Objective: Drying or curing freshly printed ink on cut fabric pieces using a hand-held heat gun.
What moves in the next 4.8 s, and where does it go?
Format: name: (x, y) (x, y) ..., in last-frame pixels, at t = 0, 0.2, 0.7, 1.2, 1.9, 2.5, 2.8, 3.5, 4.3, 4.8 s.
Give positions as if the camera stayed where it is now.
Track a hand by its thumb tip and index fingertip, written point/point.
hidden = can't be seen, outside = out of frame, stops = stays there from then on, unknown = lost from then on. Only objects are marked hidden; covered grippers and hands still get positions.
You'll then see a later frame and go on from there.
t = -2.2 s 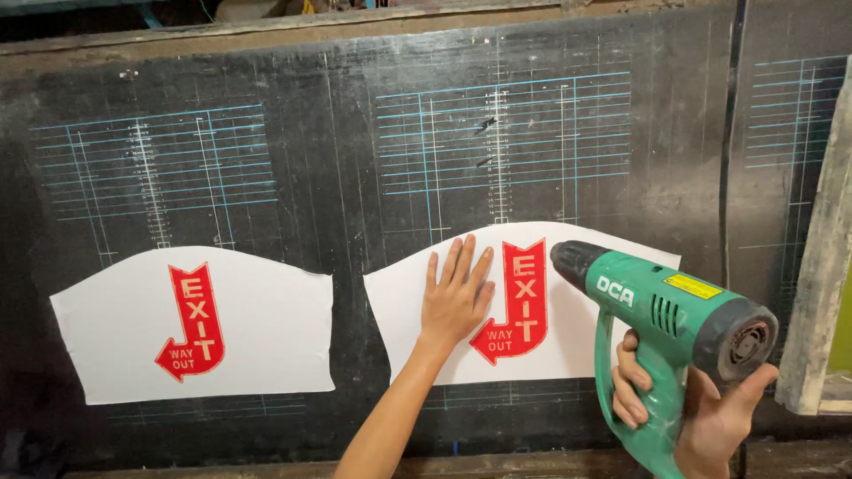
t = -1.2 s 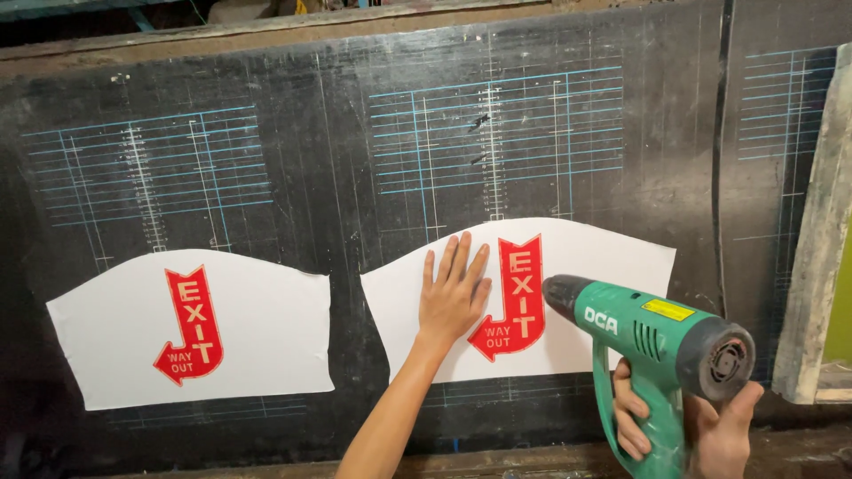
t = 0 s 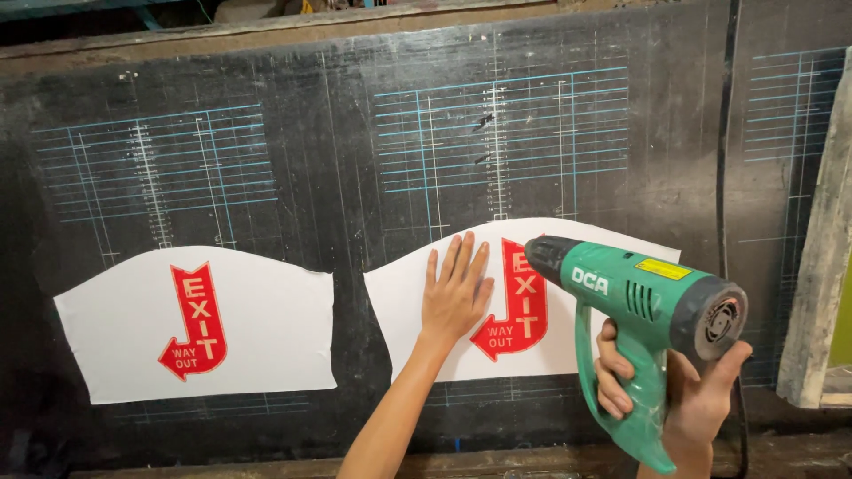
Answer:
green DCA heat gun: (640, 306) (634, 316) (630, 341) (626, 359) (646, 334) (650, 308) (648, 317) (642, 366) (636, 360) (626, 389)
right hand: (761, 344)/(608, 330) (754, 352)/(604, 341) (746, 378)/(605, 367) (739, 392)/(605, 385) (761, 376)/(617, 362) (768, 352)/(618, 333) (770, 362)/(622, 343) (693, 418)/(626, 394) (669, 424)/(613, 389) (642, 447)/(613, 415)

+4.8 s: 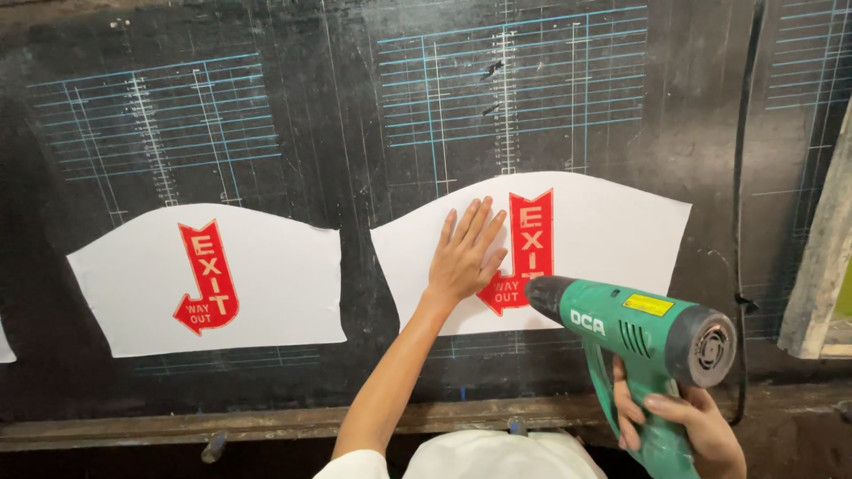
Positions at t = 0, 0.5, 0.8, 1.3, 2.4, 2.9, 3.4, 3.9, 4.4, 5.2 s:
green DCA heat gun: (635, 342) (603, 359) (604, 355) (592, 364) (586, 374) (590, 384) (593, 380) (598, 359) (602, 363) (616, 376)
left hand: (502, 251)/(501, 213) (502, 251)/(500, 214) (498, 251)/(497, 215) (493, 248)/(492, 214) (465, 293)/(457, 266) (472, 297)/(457, 266) (476, 300)/(457, 267) stops
right hand: (648, 399)/(619, 367) (620, 415)/(591, 383) (610, 413)/(587, 376) (610, 417)/(583, 387) (603, 429)/(576, 397) (606, 442)/(581, 408) (607, 440)/(583, 406) (602, 419)/(580, 383) (610, 420)/(588, 384) (621, 437)/(603, 403)

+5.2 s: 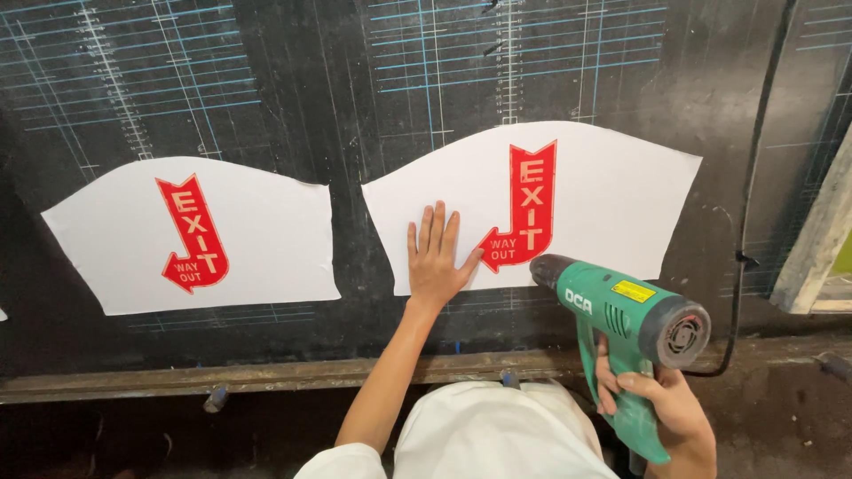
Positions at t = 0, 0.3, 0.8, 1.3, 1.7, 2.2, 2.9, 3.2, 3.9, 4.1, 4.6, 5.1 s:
green DCA heat gun: (616, 323) (618, 318) (629, 302) (628, 287) (632, 271) (640, 242) (649, 209) (655, 207) (664, 221) (677, 208) (680, 217) (673, 251)
left hand: (479, 251)/(453, 215) (479, 252)/(453, 216) (479, 252)/(453, 217) (479, 252)/(452, 216) (477, 252)/(452, 216) (479, 252)/(452, 213) (476, 251)/(450, 214) (478, 251)/(453, 214) (521, 233)/(514, 191) stops
right hand: (619, 382)/(602, 350) (621, 378)/(602, 344) (631, 364)/(607, 325) (627, 348)/(602, 309) (632, 333)/(604, 292) (639, 307)/(610, 267) (646, 277)/(615, 239) (650, 275)/(619, 240) (661, 290)/(632, 247) (672, 279)/(639, 240) (678, 286)/(646, 250) (675, 316)/(642, 278)

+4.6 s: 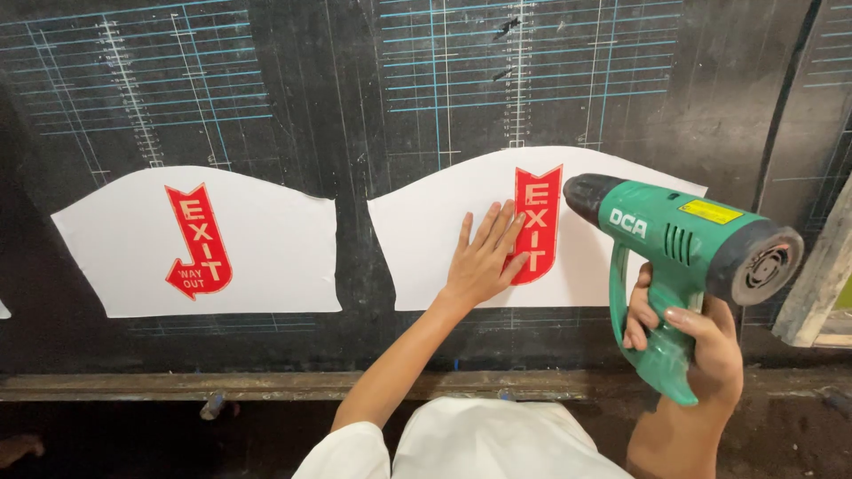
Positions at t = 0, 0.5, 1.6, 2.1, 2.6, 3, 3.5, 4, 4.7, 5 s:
green DCA heat gun: (678, 249) (671, 281) (656, 329) (635, 345) (597, 360) (582, 358) (572, 352) (596, 334) (606, 366) (629, 359)
left hand: (525, 256)/(518, 216) (528, 257)/(521, 217) (526, 257)/(521, 217) (493, 252)/(485, 216) (470, 273)/(463, 242) (469, 273)/(463, 242) (462, 276)/(454, 251) (478, 276)/(463, 244) stops
right hand: (676, 315)/(646, 279) (673, 345)/(642, 307) (663, 390)/(634, 356) (644, 408)/(619, 369) (607, 421)/(583, 385) (594, 418)/(569, 383) (582, 414)/(557, 376) (595, 398)/(574, 358) (616, 429)/(590, 390) (625, 425)/(606, 384)

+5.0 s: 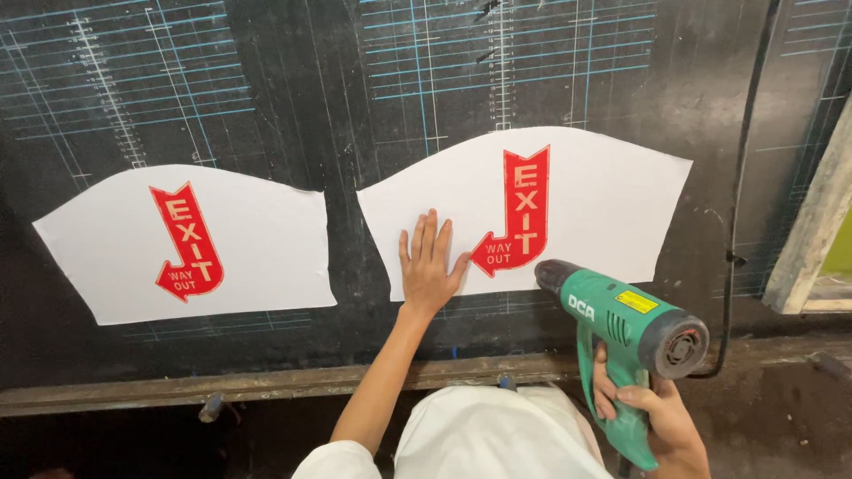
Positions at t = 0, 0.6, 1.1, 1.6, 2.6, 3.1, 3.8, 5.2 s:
green DCA heat gun: (619, 331) (620, 314) (622, 284) (628, 259) (655, 220) (668, 237) (653, 286) (657, 316)
left hand: (467, 255)/(447, 223) (467, 262)/(457, 232) (485, 284)/(480, 257) (486, 286)/(477, 256) (487, 287)/(480, 257) (491, 295)/(491, 265) stops
right hand: (618, 397)/(598, 357) (622, 380)/(595, 337) (625, 352)/(595, 309) (630, 327)/(598, 285) (645, 294)/(614, 246) (661, 310)/(631, 264) (658, 356)/(623, 310) (664, 387)/(629, 344)

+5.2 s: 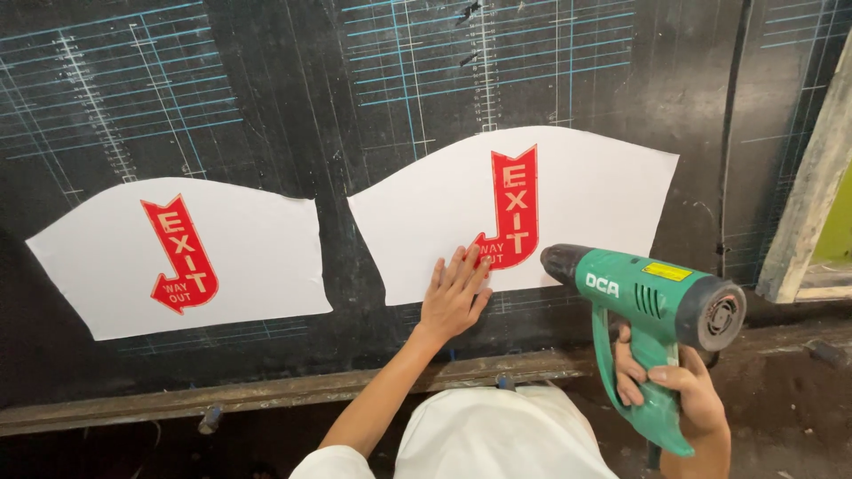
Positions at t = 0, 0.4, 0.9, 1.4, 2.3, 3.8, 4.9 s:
green DCA heat gun: (647, 305) (655, 277) (670, 225) (653, 203) (655, 257) (651, 249) (581, 333)
left hand: (487, 290)/(485, 259) (487, 290)/(486, 259) (490, 292)/(492, 263) (489, 291)/(489, 259) (490, 293)/(490, 261) (490, 296)/(490, 266) (467, 281)/(461, 252)
right hand: (656, 373)/(621, 334) (660, 347)/(624, 306) (665, 300)/(630, 258) (648, 279)/(615, 238) (654, 331)/(619, 285) (638, 323)/(610, 275) (600, 395)/(570, 354)

